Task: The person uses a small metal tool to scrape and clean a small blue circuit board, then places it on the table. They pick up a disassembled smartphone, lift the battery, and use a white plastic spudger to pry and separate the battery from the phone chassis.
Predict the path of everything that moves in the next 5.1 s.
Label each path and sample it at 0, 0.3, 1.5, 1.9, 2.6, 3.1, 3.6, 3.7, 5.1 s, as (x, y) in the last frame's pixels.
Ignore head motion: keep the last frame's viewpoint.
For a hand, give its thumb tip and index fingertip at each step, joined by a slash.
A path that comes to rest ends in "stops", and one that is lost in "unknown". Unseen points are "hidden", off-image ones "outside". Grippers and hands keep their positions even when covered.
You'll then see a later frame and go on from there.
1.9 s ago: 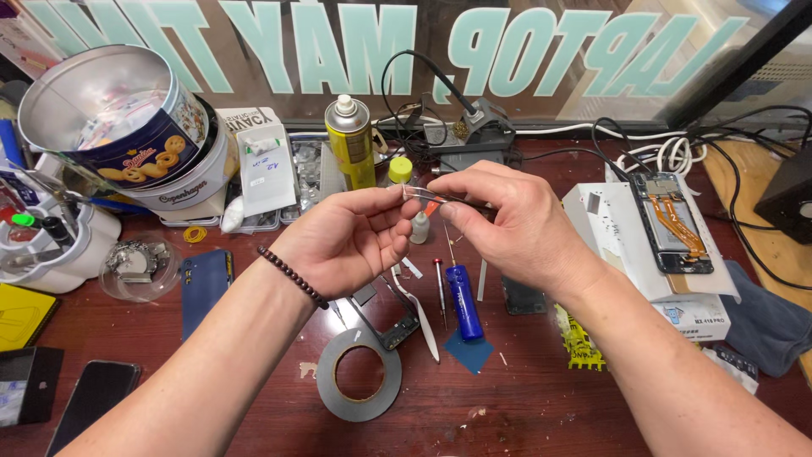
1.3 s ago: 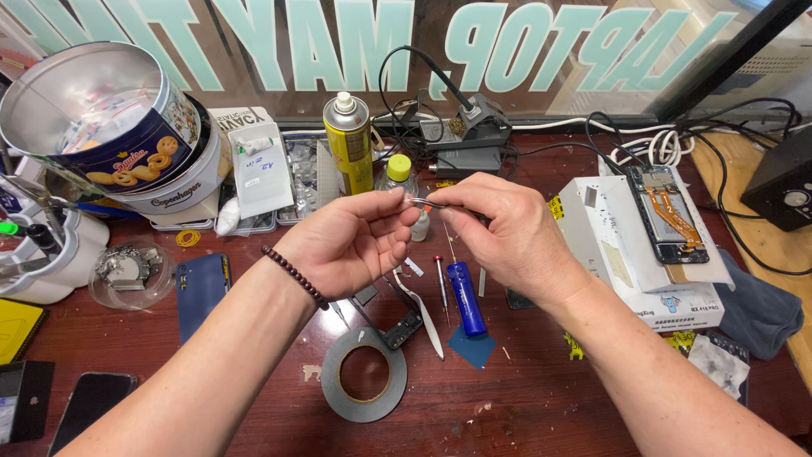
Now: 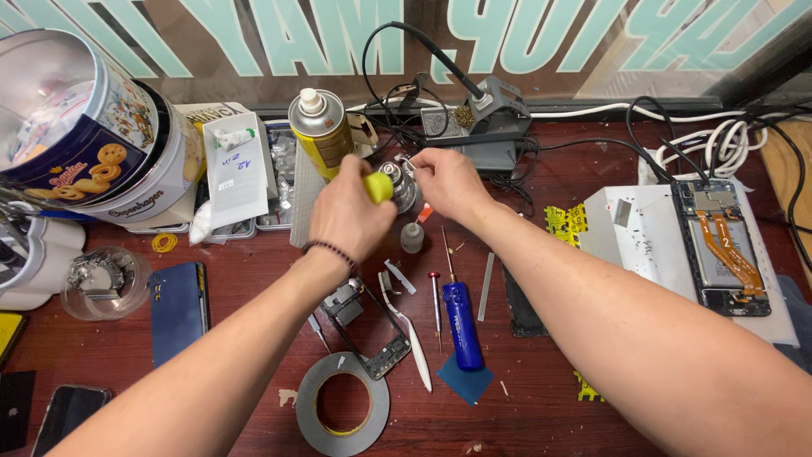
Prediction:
metal tweezers: (412, 165) (408, 169) (412, 170) (422, 169) (403, 163) (461, 209) (497, 269) (507, 275) (606, 252)
yellow plastic cap: (378, 187) (260, 252) (244, 278) stops
small blue circuit board: hidden (275, 311) hidden hidden (275, 302) (268, 277) (403, 222) (412, 223) (554, 216)
left hand: (383, 203)/(363, 174) (277, 249)/(246, 237) (323, 296)/(319, 288) (294, 289)/(293, 283) (293, 299)/(269, 292) (281, 271)/(272, 257) (391, 216)/(410, 179) (400, 212)/(418, 177) (510, 214)/(511, 172)
right hand: (409, 164)/(401, 161) (407, 173)/(405, 167) (410, 175)/(408, 175) (417, 170)/(415, 169) (399, 167)/(397, 164) (441, 190)/(435, 184) (488, 237)/(478, 227) (494, 241)/(484, 227) (612, 262)/(580, 219)

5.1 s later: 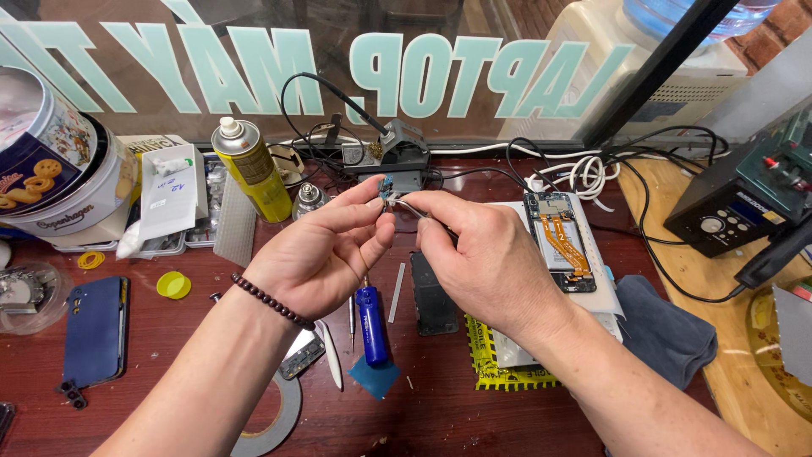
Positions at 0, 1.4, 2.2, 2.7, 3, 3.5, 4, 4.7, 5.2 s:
metal tweezers: (422, 216) (415, 218) (402, 214) (404, 215) (409, 209) (401, 212) (406, 213) (412, 209) (413, 208)
small blue circuit board: (386, 192) (385, 195) (376, 182) (376, 183) (377, 182) (372, 178) (374, 187) (385, 184) (382, 185)
left hand: (373, 202)/(383, 178) (381, 207)/(383, 186) (370, 193)/(369, 167) (371, 197)/(371, 172) (371, 197)/(369, 169) (366, 191)/(366, 165) (367, 202)/(367, 173) (376, 200)/(375, 171) (373, 195)/(374, 169)
right hand: (423, 220)/(406, 195) (429, 230)/(407, 207) (411, 214)/(390, 194) (415, 217)/(397, 198) (415, 219)/(395, 197) (412, 219)/(392, 197) (410, 221)/(392, 206) (422, 216)/(405, 197) (421, 220)/(398, 203)

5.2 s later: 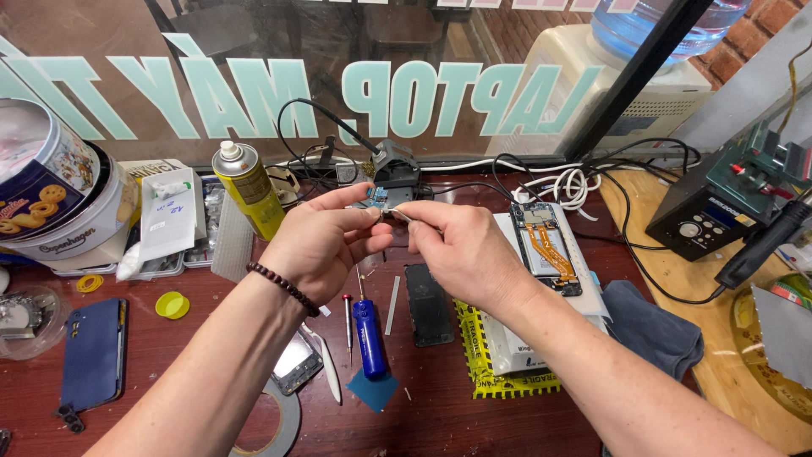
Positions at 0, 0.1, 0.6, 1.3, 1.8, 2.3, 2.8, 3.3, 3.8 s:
metal tweezers: (406, 218) (400, 223) (405, 221) (407, 219) (403, 223) (400, 232) (439, 223) (458, 215) (446, 218)
small blue circuit board: (376, 199) (375, 197) (377, 201) (381, 192) (378, 196) (374, 206) (369, 198) (383, 189) (365, 186)
left hand: (368, 209)/(368, 185) (368, 211)/(366, 186) (369, 214)/(370, 190) (370, 207)/(373, 181) (370, 212)/(370, 183) (367, 219)/(370, 193) (365, 209)/(365, 183) (374, 196)/(379, 191) (375, 199)/(368, 207)
right hand: (413, 230)/(392, 215) (410, 230)/(393, 215) (413, 228)/(394, 213) (416, 225)/(399, 207) (414, 228)/(396, 212) (412, 235)/(390, 224) (445, 228)/(417, 222) (467, 203)/(432, 192) (445, 210)/(419, 205)

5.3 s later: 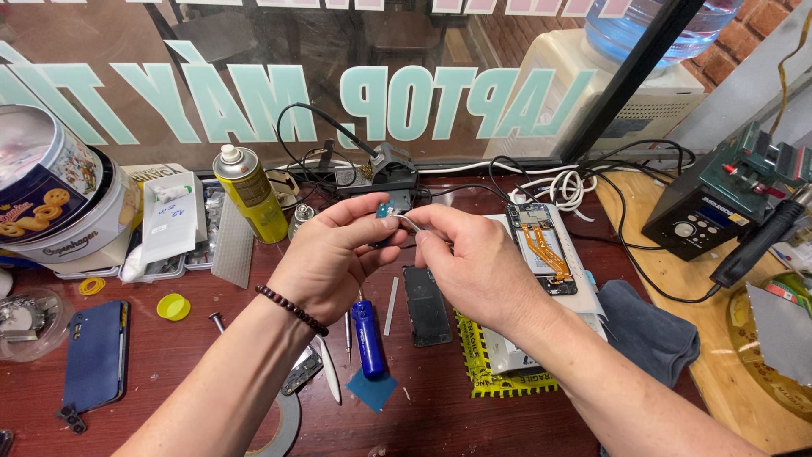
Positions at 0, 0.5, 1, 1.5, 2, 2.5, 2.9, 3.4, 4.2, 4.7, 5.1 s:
metal tweezers: (414, 226) (414, 225) (405, 221) (400, 225) (400, 230) (402, 228) (402, 228) (404, 235) (396, 233) (394, 233) (388, 235)
small blue circuit board: (383, 212) (380, 213) (377, 217) (380, 218) (380, 220) (383, 219) (383, 219) (387, 226) (379, 229) stops
left hand: (385, 218)/(387, 199) (381, 220)/(386, 200) (378, 219)/(383, 200) (379, 227)/(387, 204) (380, 229)/(387, 208) (382, 226)/(389, 205) (382, 229)/(392, 208) (380, 228)/(392, 213) (375, 230)/(382, 219) (373, 230)/(380, 220) (370, 227)/(376, 215)
right hand: (424, 234)/(407, 222) (426, 236)/(412, 217) (415, 229)/(407, 230) (409, 230)/(410, 232) (410, 234)/(411, 235) (413, 234)/(414, 231) (413, 232)/(414, 232) (415, 237)/(417, 235) (407, 233)/(408, 231) stops

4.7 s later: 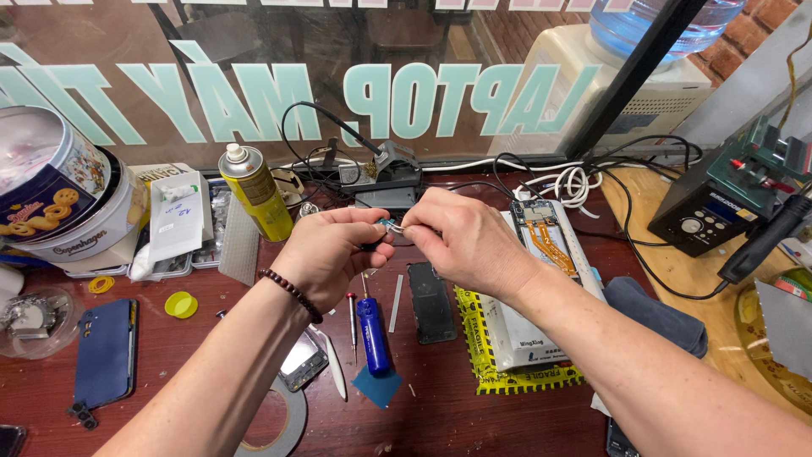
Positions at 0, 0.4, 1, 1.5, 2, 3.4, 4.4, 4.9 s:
metal tweezers: (398, 230) (392, 231) (388, 228) (378, 229) (380, 226) (412, 198) (423, 194) (428, 189)
small blue circuit board: (383, 226) (380, 223) (375, 226) (365, 229) (366, 227) (377, 226) (376, 226) (383, 224)
left hand: (378, 227)/(384, 217) (375, 224)/(381, 212) (370, 226)/(375, 214) (355, 227)/(362, 215) (358, 224)/(365, 212) (372, 215)/(373, 206) (371, 216)/(375, 202) (372, 215)/(386, 199)
right hand: (409, 232)/(408, 230) (409, 230)/(408, 228) (398, 234)/(398, 231) (386, 231)/(384, 230) (386, 231)/(386, 231) (396, 209)/(393, 214) (403, 208)/(402, 216) (411, 202)/(408, 206)

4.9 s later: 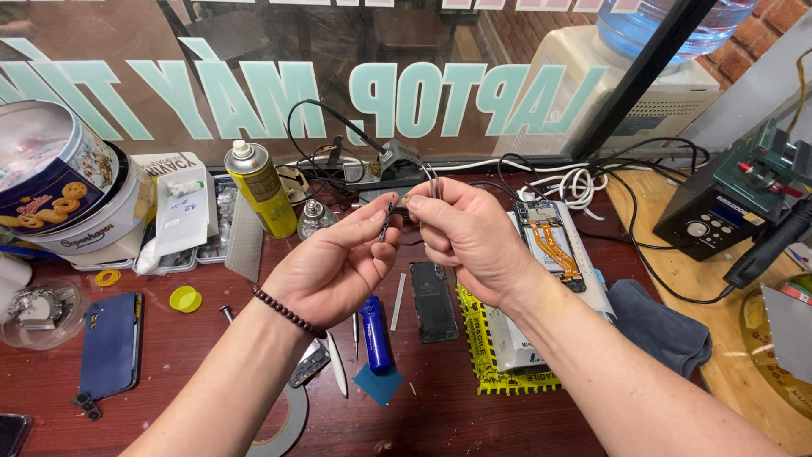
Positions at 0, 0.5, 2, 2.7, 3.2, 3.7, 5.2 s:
metal tweezers: (433, 188) (428, 201) (403, 220) (400, 221) (402, 229) (393, 237) (393, 232)
left hand: (377, 214)/(391, 197) (380, 218)/(385, 199) (378, 222)/(389, 200) (378, 223)/(387, 201) (380, 228)/(390, 211) (375, 229)/(386, 218) (370, 232)/(380, 221)
right hand: (416, 201)/(413, 204) (405, 214)/(402, 215) (412, 228)/(400, 214) (408, 228)/(398, 215) (408, 236)/(397, 227) (400, 240)/(402, 237) (397, 237)/(396, 236)

